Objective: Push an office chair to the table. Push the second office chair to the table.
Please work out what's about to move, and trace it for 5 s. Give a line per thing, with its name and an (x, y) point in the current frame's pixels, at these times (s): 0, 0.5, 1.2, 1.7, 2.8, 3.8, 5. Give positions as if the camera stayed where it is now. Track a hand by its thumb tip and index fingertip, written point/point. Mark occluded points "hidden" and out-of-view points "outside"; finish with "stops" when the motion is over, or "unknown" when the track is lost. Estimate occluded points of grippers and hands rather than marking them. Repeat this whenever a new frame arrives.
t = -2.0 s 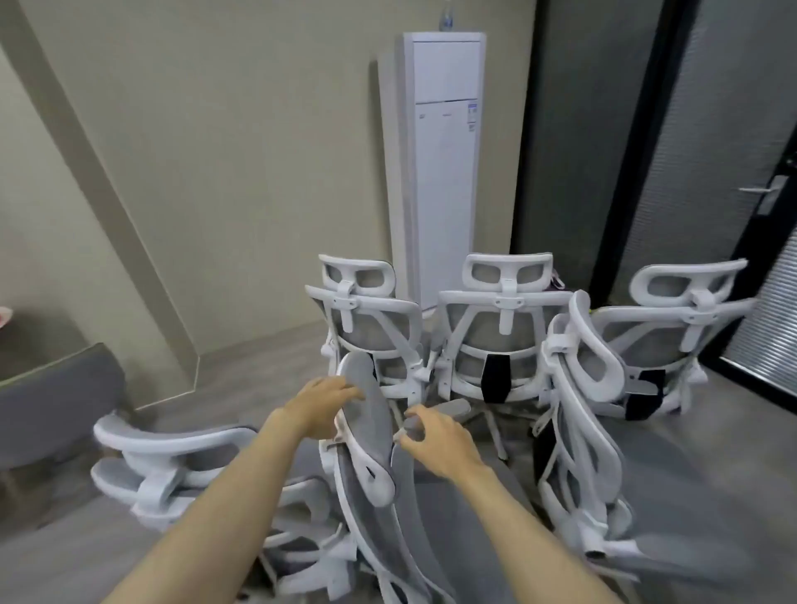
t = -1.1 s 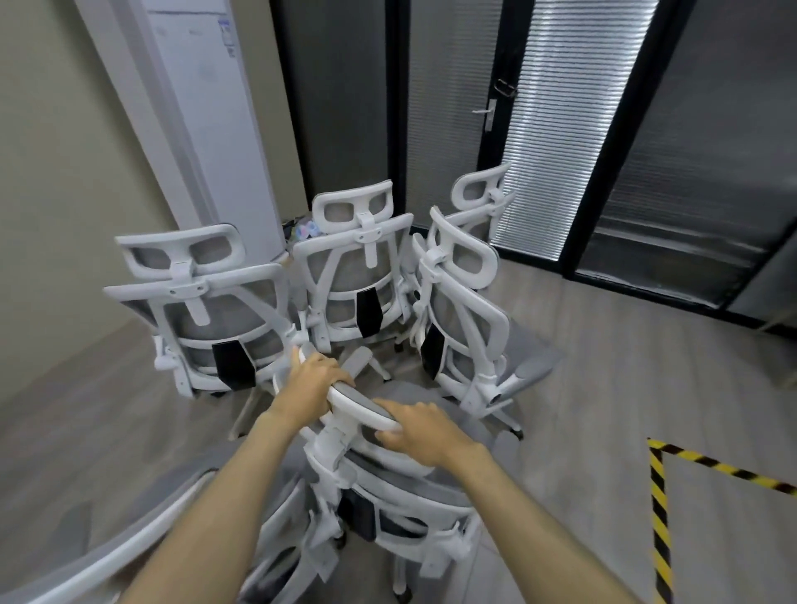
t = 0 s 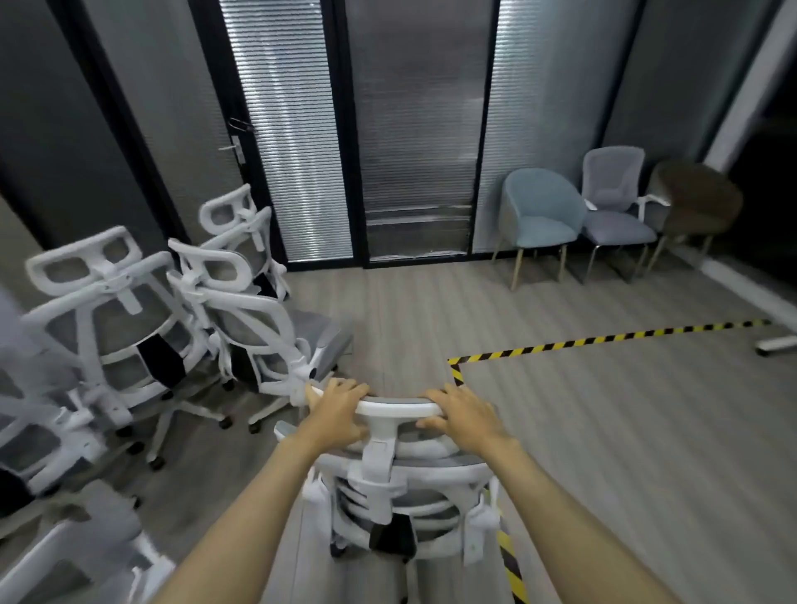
white mesh office chair: (396, 486) (492, 462) (605, 414) (669, 380) (787, 335) outside outside
left hand: (363, 431)/(368, 402) (520, 387)/(513, 364) (656, 319)/(646, 302) (731, 283)/(726, 263) outside (771, 196)/(777, 193) (578, 242)/(571, 242)
right hand: (416, 418)/(420, 398) (540, 381)/(552, 369) (675, 316)/(693, 311) (760, 278)/(777, 271) outside outside (611, 232)/(606, 236)

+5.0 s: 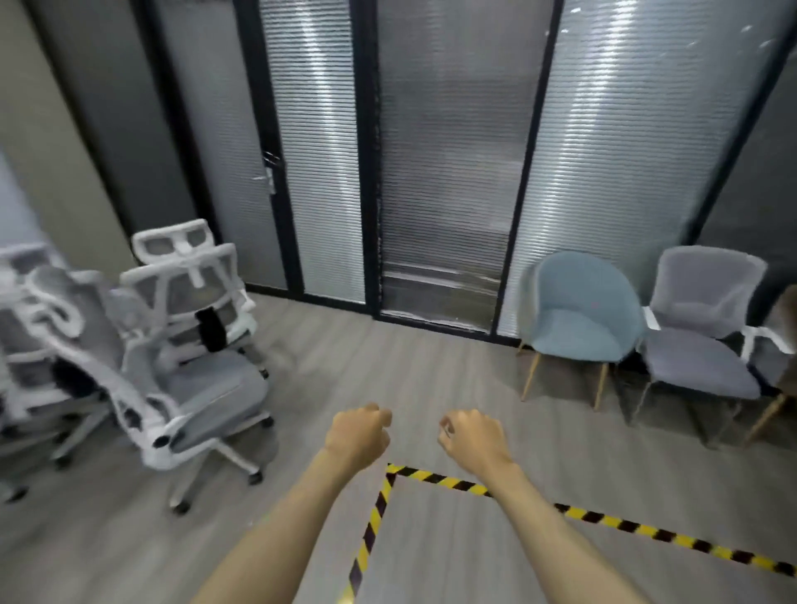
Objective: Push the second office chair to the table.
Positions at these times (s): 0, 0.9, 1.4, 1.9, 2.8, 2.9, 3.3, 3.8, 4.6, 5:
white mesh office chair: (143, 380) (143, 380) (143, 380) (114, 374) (117, 392) (117, 397) (127, 434) (162, 500) outside outside
left hand: (381, 424)/(386, 416) outside outside (10, 292)/(34, 278) (43, 315)/(60, 308) (44, 323)/(59, 315) (56, 368)/(80, 354) (83, 415)/(138, 418) outside/(361, 586) outside
right hand: (442, 425)/(444, 425) (9, 413)/(17, 419) (28, 321)/(26, 323) (17, 296)/(28, 286) (42, 316)/(63, 314) (42, 320)/(69, 321) (51, 356)/(80, 369) (97, 428)/(146, 434) outside outside

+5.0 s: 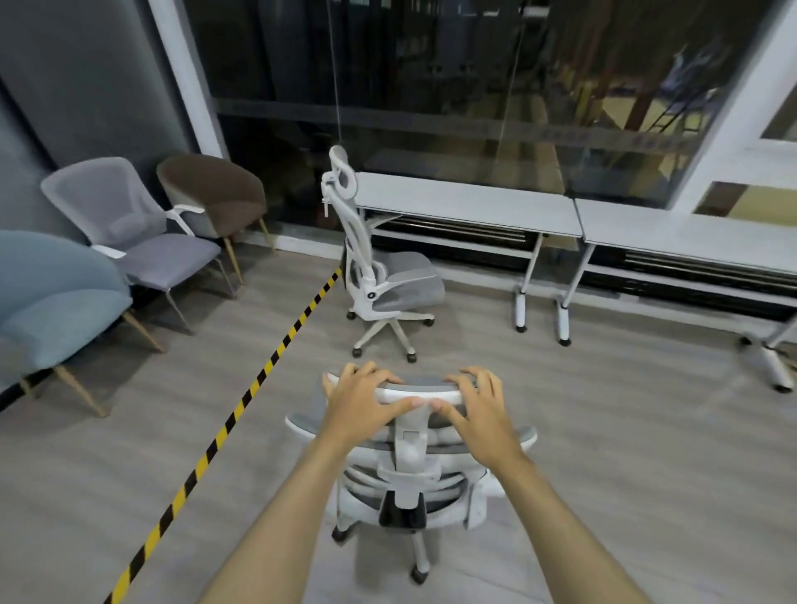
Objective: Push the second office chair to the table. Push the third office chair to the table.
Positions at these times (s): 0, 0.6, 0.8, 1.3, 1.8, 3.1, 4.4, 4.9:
white mesh office chair: (411, 467) (491, 304) (500, 275) (523, 223) (524, 196) (539, 195) stops
left hand: (422, 399)/(401, 389) (505, 260)/(494, 259) (515, 234)/(502, 235) (518, 204)/(516, 188) (501, 199)/(504, 195) (404, 253)/(398, 250) unknown
right hand: (436, 399)/(445, 379) (516, 267)/(523, 270) (526, 243)/(530, 246) (529, 204)/(535, 202) (521, 193)/(531, 177) (430, 243)/(423, 247) unknown

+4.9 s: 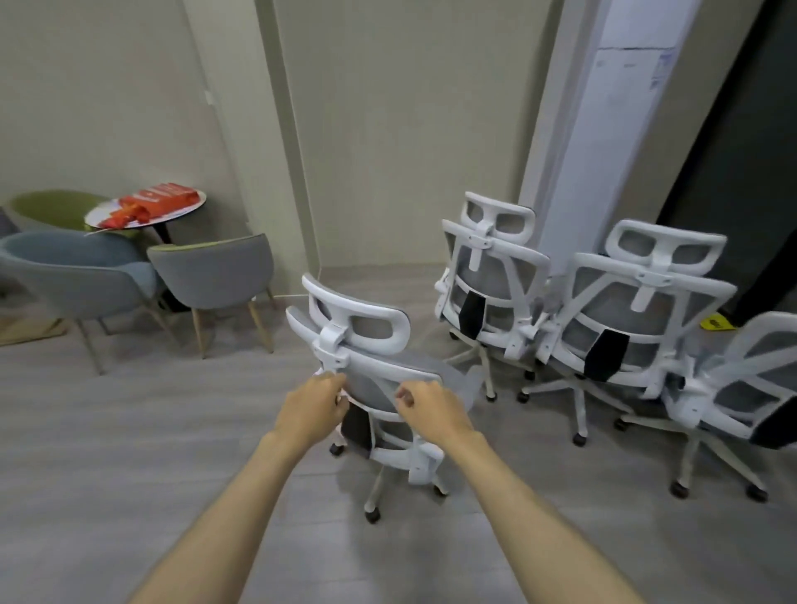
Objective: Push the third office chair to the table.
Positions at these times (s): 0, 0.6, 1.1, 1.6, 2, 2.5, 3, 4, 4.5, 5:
white mesh office chair: (380, 392) (364, 387) (369, 389) (364, 405) (366, 468) outside outside hidden hidden hidden
left hand: (343, 397)/(346, 390) (321, 308)/(332, 292) (326, 302)/(341, 299) (335, 326)/(347, 319) (328, 392)/(345, 381) outside unknown
right hand: (403, 400)/(399, 401) (346, 314)/(359, 308) (340, 307)/(361, 311) (339, 333)/(373, 343) (323, 403)/(374, 416) outside unknown

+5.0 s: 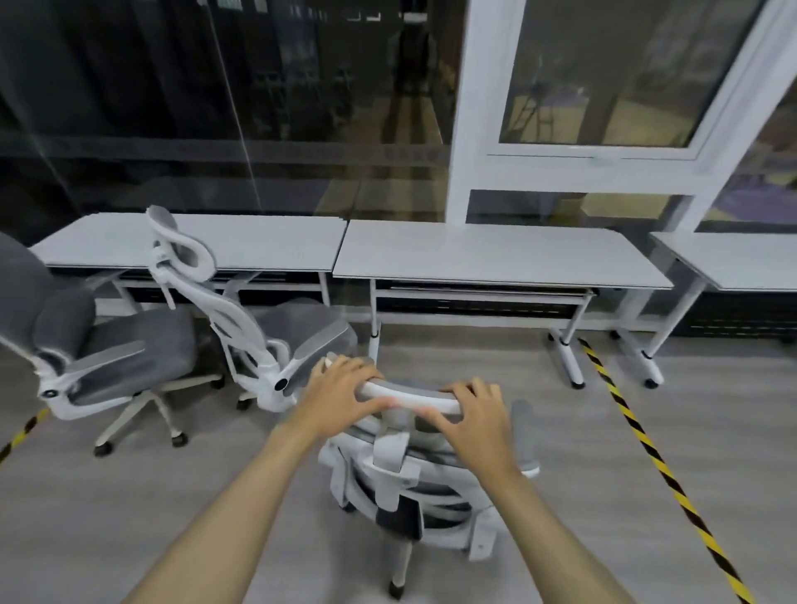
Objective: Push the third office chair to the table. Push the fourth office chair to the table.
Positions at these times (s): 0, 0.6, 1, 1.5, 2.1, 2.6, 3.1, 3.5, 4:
white mesh office chair: (411, 473) (443, 388) (440, 341) (444, 341) (455, 355) (455, 355) hidden hidden hidden
left hand: (396, 399)/(383, 386) (432, 290)/(425, 282) (433, 247)/(426, 247) (439, 251)/(438, 248) (415, 288)/(418, 288) (219, 493)/(221, 480) unknown
right hand: (423, 406)/(444, 400) (453, 301)/(472, 307) (450, 257)/(469, 263) (457, 257)/(475, 260) (471, 295)/(468, 286) (294, 445)/(290, 438) unknown

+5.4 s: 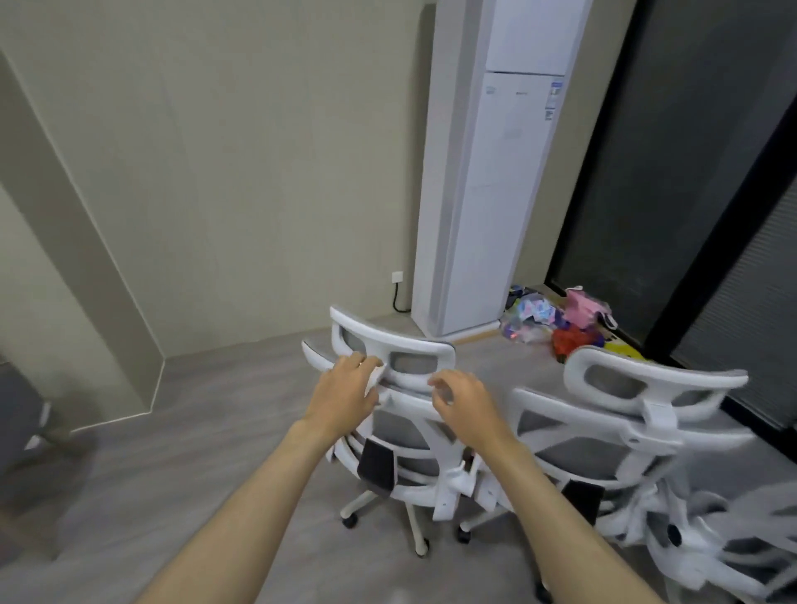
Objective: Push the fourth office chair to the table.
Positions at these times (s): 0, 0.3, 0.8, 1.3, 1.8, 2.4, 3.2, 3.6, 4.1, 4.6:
white mesh office chair: (398, 430) (395, 422) (385, 423) (353, 448) (299, 515) outside outside hidden hidden hidden
left hand: (372, 389)/(377, 364) (378, 326)/(372, 325) (376, 326)/(356, 332) (321, 360)/(312, 354) (234, 442)/(240, 428) outside unknown
right hand: (437, 395)/(429, 388) (414, 333)/(410, 329) (376, 332)/(394, 336) (324, 360)/(354, 367) (231, 447)/(293, 441) outside unknown

